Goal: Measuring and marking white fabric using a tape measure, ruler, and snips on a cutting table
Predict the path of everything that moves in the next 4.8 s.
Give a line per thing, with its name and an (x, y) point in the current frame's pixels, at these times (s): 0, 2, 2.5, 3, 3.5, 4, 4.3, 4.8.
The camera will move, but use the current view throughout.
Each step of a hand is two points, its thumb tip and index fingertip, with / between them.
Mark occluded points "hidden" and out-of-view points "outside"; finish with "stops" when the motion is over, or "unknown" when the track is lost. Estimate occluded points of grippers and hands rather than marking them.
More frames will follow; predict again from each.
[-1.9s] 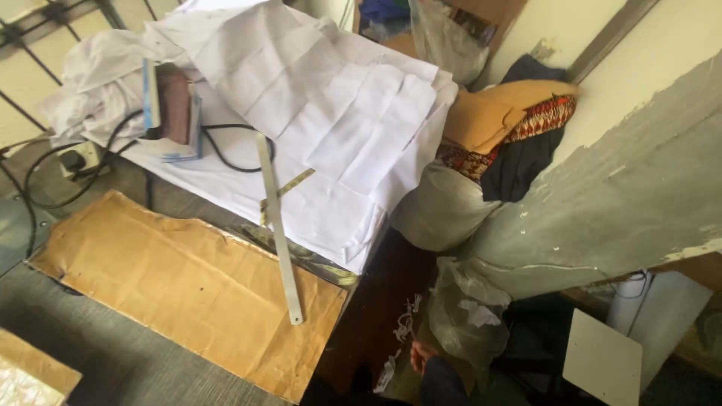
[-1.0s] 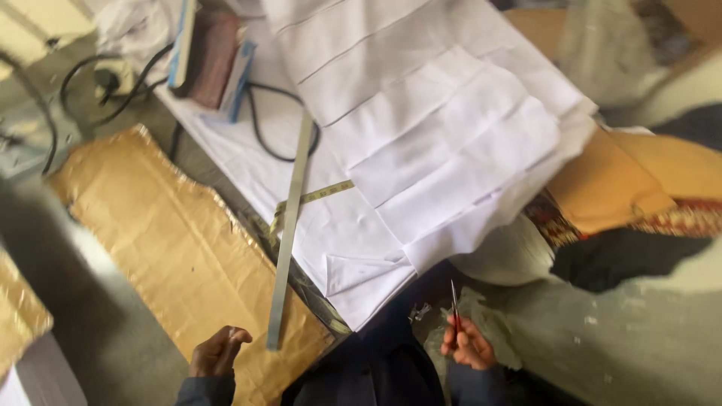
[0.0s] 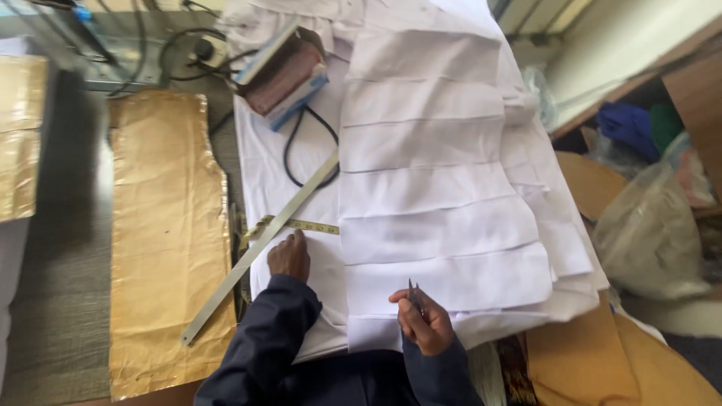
red-handled thread snips: (415, 301) (348, 214) (349, 219) (352, 219) (353, 217) (352, 218) (350, 218) hidden
white panel of joined fabric strips: (429, 169) (409, 138) (415, 139) (416, 146) (418, 144) (413, 146) (410, 147) (413, 156)
left hand: (298, 247)/(298, 238) (164, 225)/(169, 226) (313, 225)/(311, 219) (304, 207)/(305, 206) (288, 189)/(285, 192) (266, 162)/(261, 187) (177, 150)/(169, 168) (204, 155)/(192, 180)
right hand: (404, 302)/(391, 301) (343, 214)/(348, 193) (343, 217)/(348, 196) (347, 219)/(352, 197) (349, 221)/(353, 196) (349, 222)/(351, 196) (348, 219)/(353, 197) (497, 187)/(500, 199)

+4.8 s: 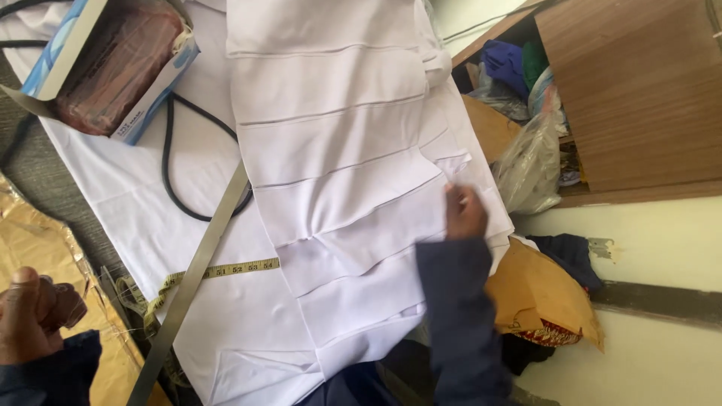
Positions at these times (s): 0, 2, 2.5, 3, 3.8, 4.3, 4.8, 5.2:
white panel of joined fabric strips: (336, 141) (339, 131) (346, 130) (343, 136) (339, 138) (343, 135) (337, 141) (341, 142)
right hand: (449, 187)/(451, 197) (447, 172)/(451, 177) (444, 176)/(449, 174) (444, 175)/(449, 179) stops

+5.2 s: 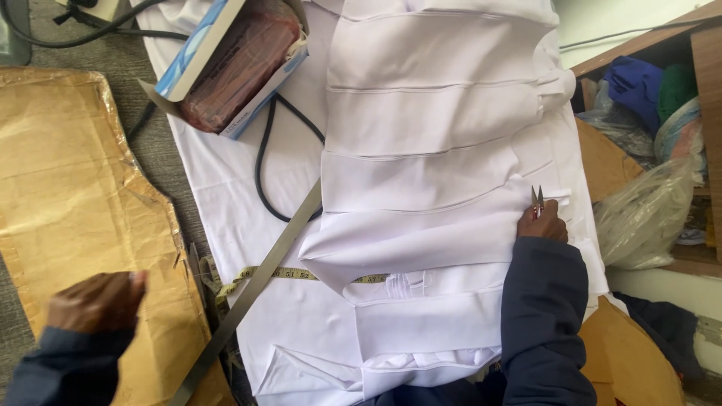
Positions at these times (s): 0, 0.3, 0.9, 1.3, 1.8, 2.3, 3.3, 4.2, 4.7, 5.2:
red-handled thread snips: (537, 202) (537, 199) (538, 201) (563, 234) (604, 287) (569, 285) (430, 306) (359, 299) (363, 311) (394, 293)
white panel of joined fabric strips: (426, 150) (430, 148) (432, 145) (429, 145) (440, 172) (436, 164) (447, 166) (430, 169) (430, 165) (433, 164)
loose white thread: hidden hidden (196, 296) (225, 326) (242, 337) (236, 328) (244, 328) (231, 330) stops
right hand: (536, 210)/(541, 215) (536, 207)/(541, 213) (534, 206)/(539, 217) (560, 243)/(551, 249) (585, 284)/(580, 279) (555, 289)/(551, 285) (418, 299)/(417, 293) (342, 294)/(341, 295) (348, 306)/(343, 297) (374, 286)/(385, 272)

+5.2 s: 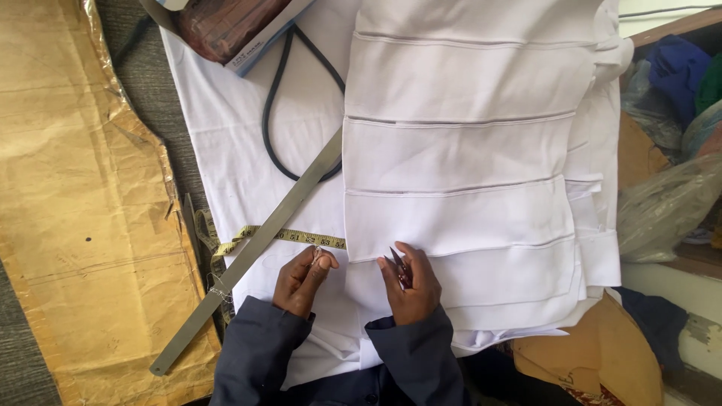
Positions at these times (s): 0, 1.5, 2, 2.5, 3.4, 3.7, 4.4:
red-handled thread snips: (402, 270) (392, 264) (401, 291) (369, 308) (359, 291) (368, 327) outside
white panel of joined fabric strips: (463, 130) (447, 123) (450, 118) (450, 136) stops
loose white thread: (221, 295) hidden hidden hidden hidden outside outside
right hand: (380, 260)/(394, 246) (381, 262)/(397, 245) (388, 288)/(397, 275) (384, 306)/(359, 309) (368, 282)/(348, 296) (380, 326)/(360, 332) outside/(376, 403)

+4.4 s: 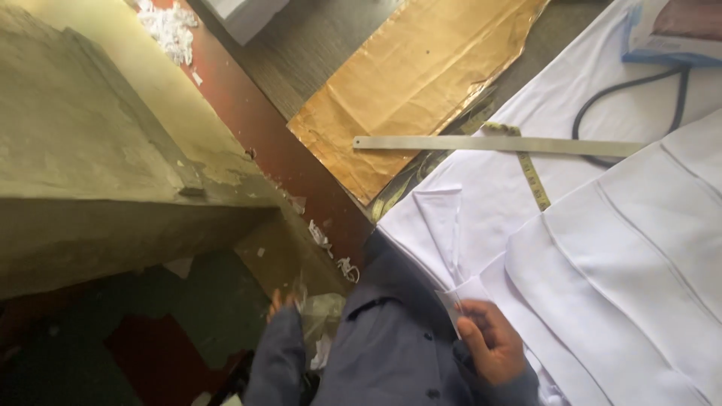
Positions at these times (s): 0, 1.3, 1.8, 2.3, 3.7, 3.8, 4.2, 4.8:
red-handled thread snips: (457, 307) (586, 363) (619, 251) (596, 193) (598, 154) (609, 162) outside outside
white panel of joined fabric strips: (643, 259) (697, 253) (718, 253) outside outside outside outside (701, 239)
left hand: (291, 299)/(294, 293) (538, 232)/(529, 227) (543, 214)/(539, 223) (563, 211)/(563, 216) (548, 210)/(550, 218) (549, 210)/(550, 218) (576, 224)/(573, 225) (532, 231)/(520, 227)
right hand: (461, 321)/(458, 308) (590, 370)/(566, 344) (598, 253)/(617, 249) (579, 197)/(566, 178) (601, 158)/(605, 166) (607, 172)/(616, 164) (690, 232)/(707, 208) outside

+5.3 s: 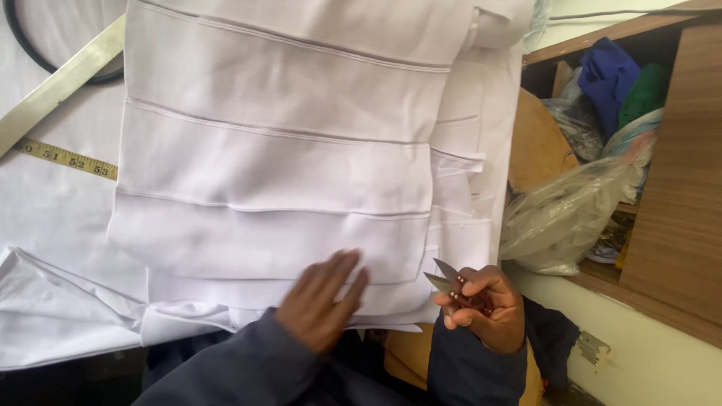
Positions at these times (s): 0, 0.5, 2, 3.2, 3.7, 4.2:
red-handled thread snips: (460, 291) (480, 279) (466, 232) (453, 227) (450, 227) (446, 230)
white panel of joined fabric strips: (288, 96) (288, 89) (303, 81) (308, 79) stops
left hand: (362, 299)/(365, 272) (386, 284)/(400, 261) (411, 272)/(428, 244) stops
right hand: (457, 318)/(469, 293) (478, 305)/(488, 283) (470, 238)/(460, 230) (449, 232)/(450, 243) stops

